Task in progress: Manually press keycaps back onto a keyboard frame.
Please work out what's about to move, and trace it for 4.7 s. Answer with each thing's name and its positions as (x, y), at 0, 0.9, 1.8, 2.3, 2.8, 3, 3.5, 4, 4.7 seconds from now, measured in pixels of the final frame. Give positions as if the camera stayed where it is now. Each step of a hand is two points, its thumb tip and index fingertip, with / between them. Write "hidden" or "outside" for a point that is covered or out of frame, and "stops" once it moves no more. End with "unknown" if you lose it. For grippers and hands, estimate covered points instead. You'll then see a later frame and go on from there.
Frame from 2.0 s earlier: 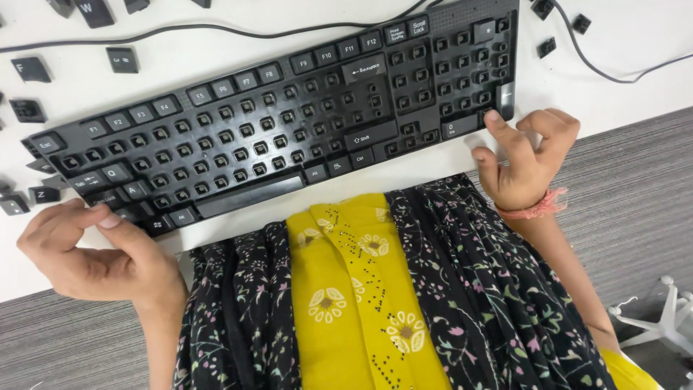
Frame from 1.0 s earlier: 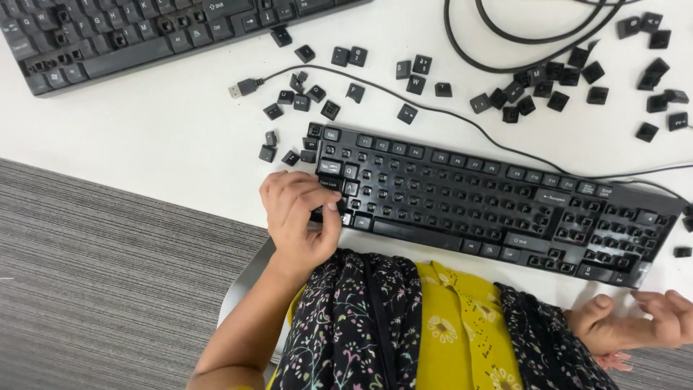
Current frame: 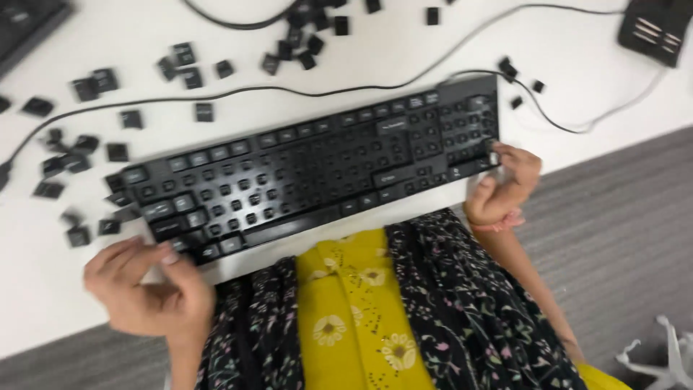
black numpad 2 keycap: (463, 10) (463, 10) (463, 10) (463, 10) (463, 10) (463, 10) (515, 113) (473, 178) (471, 175)
black Delete keycap: (510, 74) (510, 74) (510, 74) (520, 94) (524, 66) stops
black keycap: (505, 65) (505, 65) (505, 65) (513, 85) (499, 77) stops
right hand: (489, 173)/(506, 158) (491, 181)/(516, 169) (560, 119)/(567, 119) (526, 93)/(524, 69) (542, 61)/(555, 33) (508, 36)/(515, 9) (518, 114)/(532, 100) (474, 181)/(486, 170) (477, 186)/(480, 177)

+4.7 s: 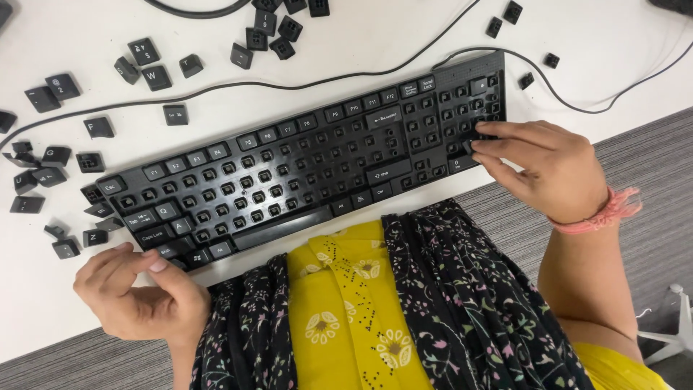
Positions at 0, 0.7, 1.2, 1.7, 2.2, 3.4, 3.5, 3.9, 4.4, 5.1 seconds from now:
black numpad 2 keycap: (471, 145) (473, 141) (488, 125) (466, 149) (466, 149) (466, 149) (466, 149) (466, 149) (466, 149) hidden
black Delete keycap: (512, 12) (512, 12) (512, 12) (512, 12) (512, 12) (541, 132) (544, 131) (542, 99) hidden hidden
left hand: (144, 257)/(144, 256) (146, 265)/(143, 266) (152, 271)/(147, 274) (132, 269)/(136, 273) (133, 275)/(135, 268) (135, 273)/(134, 274) (136, 275)/(135, 273) (138, 269)/(139, 270) (143, 277)/(146, 278) (160, 298)/(150, 303)
right hand: (478, 156)/(481, 146) (483, 140)/(483, 131) (499, 119)/(501, 125) (537, 111)/(532, 108) (576, 57)/(582, 41) (545, 147)/(544, 118) (545, 146)/(548, 118) (544, 120)/(572, 102) (573, 111)/(570, 102) (482, 113)/(484, 103)

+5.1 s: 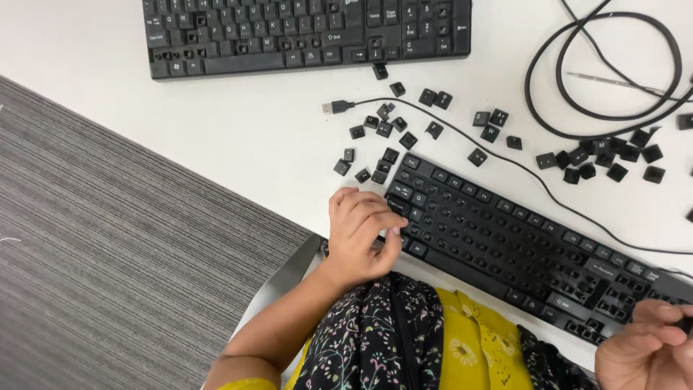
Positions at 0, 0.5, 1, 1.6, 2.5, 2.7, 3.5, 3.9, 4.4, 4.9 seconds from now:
left hand: (393, 224)/(398, 222) (396, 247)/(404, 245) (398, 242)/(405, 259) (397, 236)/(398, 252) (401, 236)/(401, 252) (401, 239)/(400, 253) (398, 249)/(401, 260) (395, 249)/(398, 259) (394, 247)/(399, 260) (392, 228)/(398, 236)
right hand: (675, 333)/(683, 328) (649, 288)/(630, 285) (604, 289)/(579, 287) (562, 296)/(567, 278) (553, 289)/(557, 274) (558, 291)/(562, 274) (635, 288)/(609, 290) (644, 278)/(616, 288) (604, 288)/(593, 269) (631, 271)/(600, 255)

